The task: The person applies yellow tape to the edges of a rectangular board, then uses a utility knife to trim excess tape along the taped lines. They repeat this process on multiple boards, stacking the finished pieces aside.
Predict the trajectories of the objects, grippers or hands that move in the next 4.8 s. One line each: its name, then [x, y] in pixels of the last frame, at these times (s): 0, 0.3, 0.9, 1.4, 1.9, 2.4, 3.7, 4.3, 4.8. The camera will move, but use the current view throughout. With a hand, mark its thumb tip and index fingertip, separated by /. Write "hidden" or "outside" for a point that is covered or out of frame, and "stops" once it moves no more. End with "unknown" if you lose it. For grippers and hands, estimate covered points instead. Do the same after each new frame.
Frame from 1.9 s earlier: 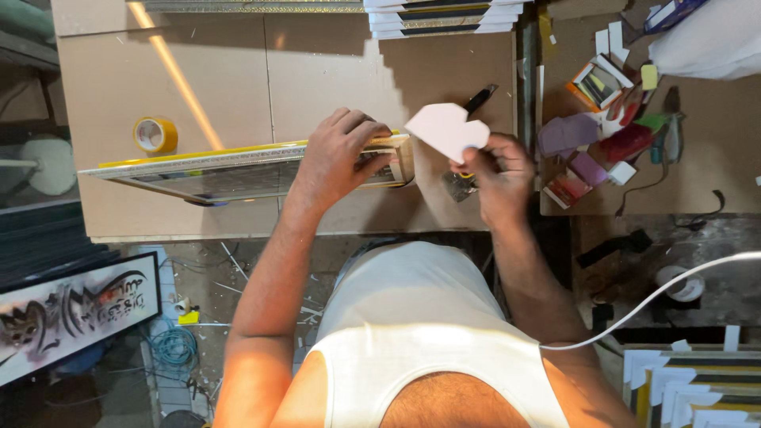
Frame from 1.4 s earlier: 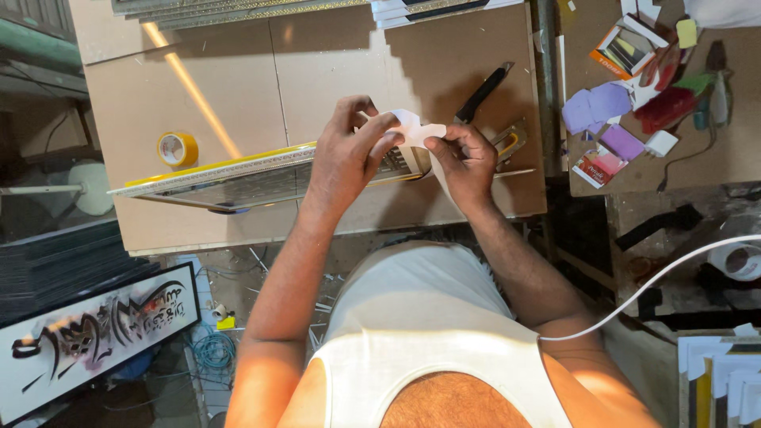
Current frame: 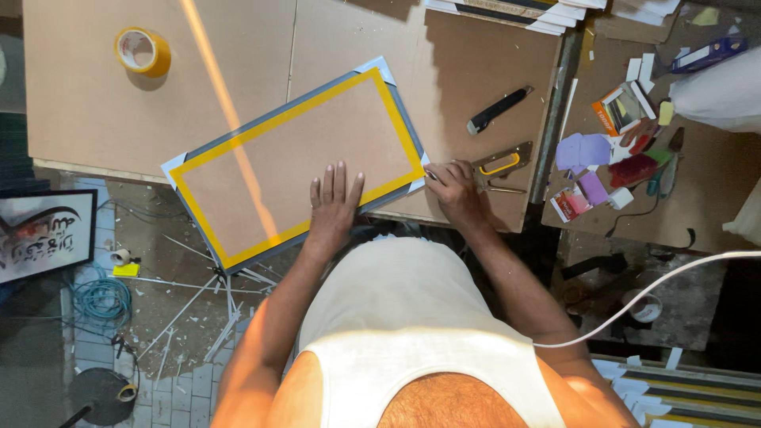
picture frame with yellow-taped back: [297, 166] [289, 166] [283, 170] [281, 172] [292, 165] [216, 191] [313, 127] [296, 145] [288, 153]
metal staple gun with yellow handle: [499, 166] [499, 166] [448, 192] [431, 187] [431, 199] [476, 213] stops
white paper corner protector: hidden hidden hidden hidden hidden hidden [591, 140] [418, 52] [434, 80]
left hand: [350, 215]/[360, 174] [414, 201]/[422, 167] [419, 188]/[418, 170] [418, 188]/[418, 168] [206, 207]/[170, 213] [125, 307]/[104, 281] [333, 137]/[277, 98] [413, 95]/outside [404, 104]/[396, 65]
right hand: [434, 185]/[428, 179] [432, 188]/[429, 178] [448, 201]/[461, 195] [421, 196]/[443, 192] [431, 214]/[444, 190] [405, 169]/[400, 157] [620, 129]/[635, 124] [451, 65]/[485, 39] [437, 95]/[495, 63]

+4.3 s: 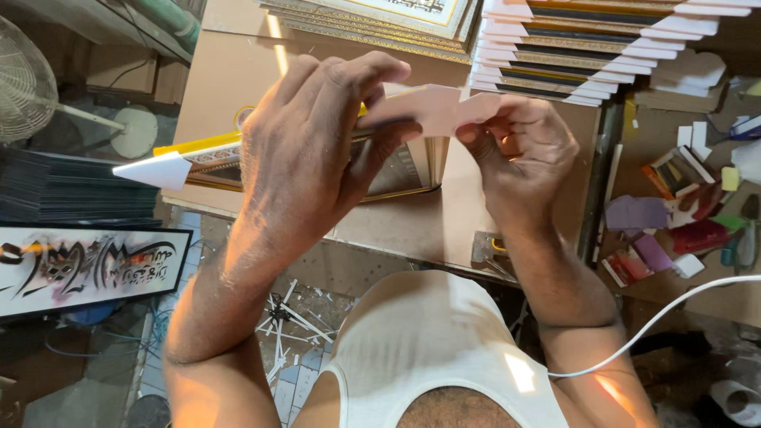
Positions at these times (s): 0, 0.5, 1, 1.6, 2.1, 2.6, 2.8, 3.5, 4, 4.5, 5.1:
picture frame with yellow-taped back: [339, 157] [333, 161] [333, 273] [343, 220] [351, 221] [357, 230] [358, 232] [358, 231] [355, 229] [341, 217] [316, 202]
metal staple gun with yellow handle: [489, 250] [489, 250] [489, 250] [489, 250] [489, 250] [493, 266] [477, 264] [465, 265] [471, 264] [508, 248] hidden
white paper corner protector: [430, 109] [435, 123] [426, 332] [448, 259] [456, 250] [458, 248] [458, 249] [458, 248] [457, 247] [451, 252] [513, 205]
left hand: [418, 132]/[390, 73] [410, 136]/[400, 109] [371, 360]/[377, 300] [407, 289]/[408, 257] [463, 267]/[453, 240] [460, 263]/[453, 246] [461, 264]/[453, 247] [462, 264]/[455, 245] [461, 260]/[453, 246] [378, 257]/[338, 259] [357, 289]/[356, 262]
right hand: [465, 122]/[490, 103] [445, 138]/[483, 115] [436, 357]/[451, 309] [460, 268]/[456, 263] [470, 268]/[459, 253] [509, 271]/[519, 259] [489, 268]/[503, 260] [468, 265]/[489, 260] [470, 264]/[496, 258] [497, 252]/[509, 238] [488, 256]/[461, 240]

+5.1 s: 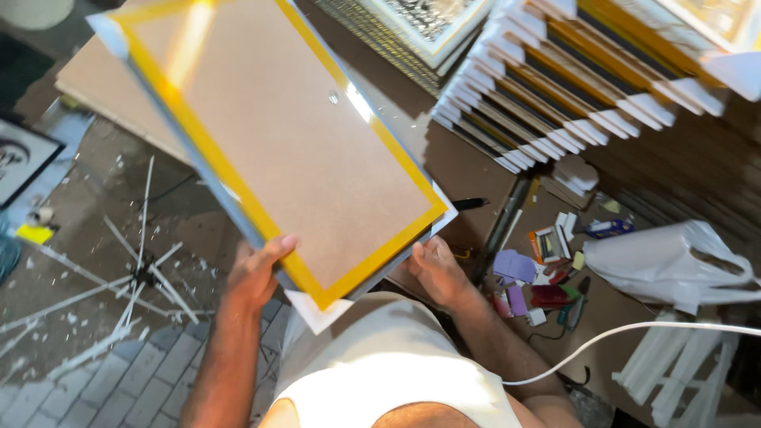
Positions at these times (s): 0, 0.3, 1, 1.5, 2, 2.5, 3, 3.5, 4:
picture frame with yellow-taped back: [279, 145] [381, 81] outside outside hidden hidden hidden hidden hidden
calligraphy picture frame with grey-edged back: [422, 24] [422, 24] [422, 24] [422, 24] [422, 24] [422, 24] [422, 24] [414, 22] [342, 52]
yellow tape roll: hidden hidden [212, 46] [212, 46] [219, 50] [275, 76] [260, 105] [215, 221] [221, 294]
white paper corner protector: [445, 212] [592, 155] outside outside hidden hidden hidden hidden hidden
left hand: [288, 240]/[291, 218] [328, 196]/[320, 108] [274, 189]/[268, 151] [266, 172]/[277, 141] [229, 66]/[217, 27] [267, 85]/[273, 72] [268, 119]/[277, 103] [217, 209]/[220, 212] [221, 279]/[224, 282]
right hand: [414, 246]/[392, 230] [470, 225]/[462, 174] outside outside [463, 143]/[447, 152] [294, 103]/[311, 89] [275, 109]/[275, 100] [437, 36]/[432, 50] [380, 95]/[373, 99]

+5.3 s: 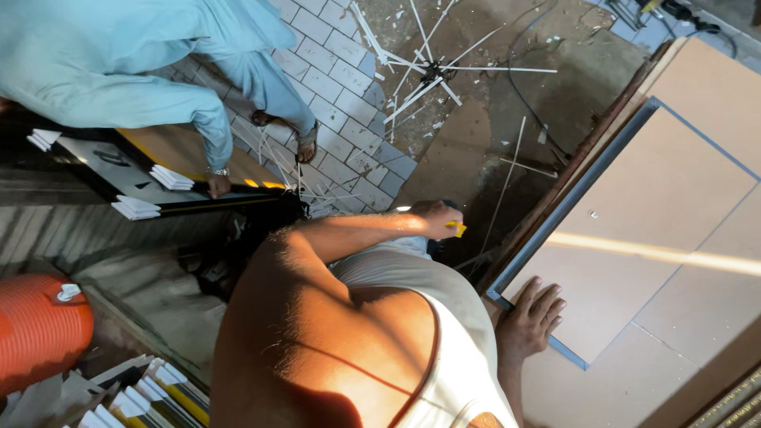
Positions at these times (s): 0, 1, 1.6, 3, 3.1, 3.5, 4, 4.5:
calligraphy picture frame with grey-edged back: [630, 232] [591, 246] stops
yellow tape roll: [454, 227] [496, 274] [454, 246] [470, 270] [472, 272] [486, 281] [448, 266] [465, 263]
left hand: [460, 230]/[461, 229] [502, 288]/[505, 275] [467, 257]/[464, 245] [474, 280]/[474, 270] [475, 282]/[475, 271] [487, 289]/[491, 280] [453, 279]/[456, 270] [468, 269]/[474, 269]
right hand: [524, 299]/[539, 278] [514, 280]/[521, 280] [466, 244]/[469, 248] [483, 270]/[487, 274] [483, 272]/[488, 275] [501, 283]/[504, 288] [552, 346]/[551, 351] [567, 343]/[568, 347]

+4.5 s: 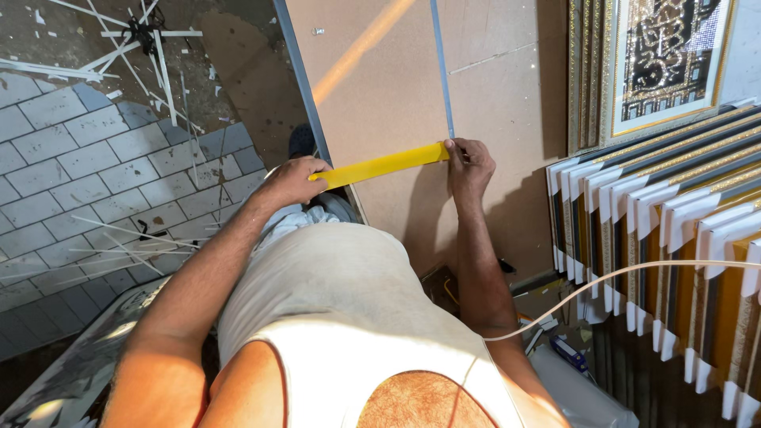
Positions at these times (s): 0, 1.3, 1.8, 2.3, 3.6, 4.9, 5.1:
calligraphy picture frame with grey-edged back: [371, 65] [371, 65] [371, 65] [371, 65] [371, 65] [399, 35] [406, 58]
yellow tape roll: [316, 180] [322, 173] [320, 169] [325, 173] [299, 155] [349, 143] [357, 148]
black utility knife: [505, 266] [505, 266] [466, 228] [431, 194] [478, 167] [473, 178] [473, 178]
left hand: [323, 182]/[329, 174] [337, 166]/[334, 169] [338, 167]/[328, 170] [341, 168]/[333, 169] [312, 160]/[306, 145] [342, 183]/[367, 162] [347, 175]/[371, 169]
right hand: [449, 141]/[453, 142] [407, 172]/[436, 131] [459, 220]/[496, 233] [430, 199]/[433, 186] [459, 179]/[485, 171] [387, 171]/[382, 153] [456, 161]/[464, 142]

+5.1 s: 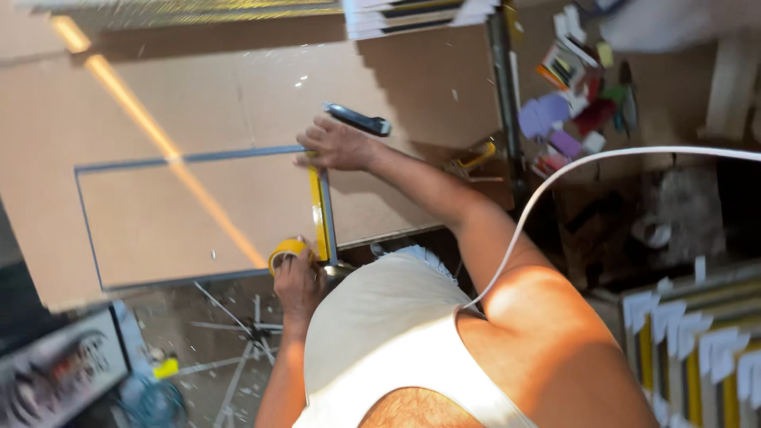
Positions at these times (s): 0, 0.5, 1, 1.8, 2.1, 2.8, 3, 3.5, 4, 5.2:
calligraphy picture frame with grey-edged back: [204, 218] [201, 260] [167, 272] outside stops
yellow tape roll: [289, 254] [147, 263] [93, 284] [177, 328] [108, 341] [120, 339] [117, 343] [127, 336] [157, 325] [149, 315]
left hand: [316, 263]/[309, 245] [188, 256]/[148, 249] [122, 278]/[80, 274] [179, 345]/[171, 311] [120, 347]/[130, 333] [140, 335]/[139, 330] [139, 331]/[148, 326] [144, 322]/[149, 317] [165, 312]/[172, 310] [156, 303]/[156, 304]
right hand: [312, 162]/[289, 157] [314, 236]/[321, 229] [330, 262]/[332, 259] [203, 316]/[208, 309] [331, 292]/[333, 290] [343, 267]/[348, 265] [342, 266]/[348, 263] [339, 263]/[346, 261] [190, 342]/[171, 313] [332, 128]/[332, 112]

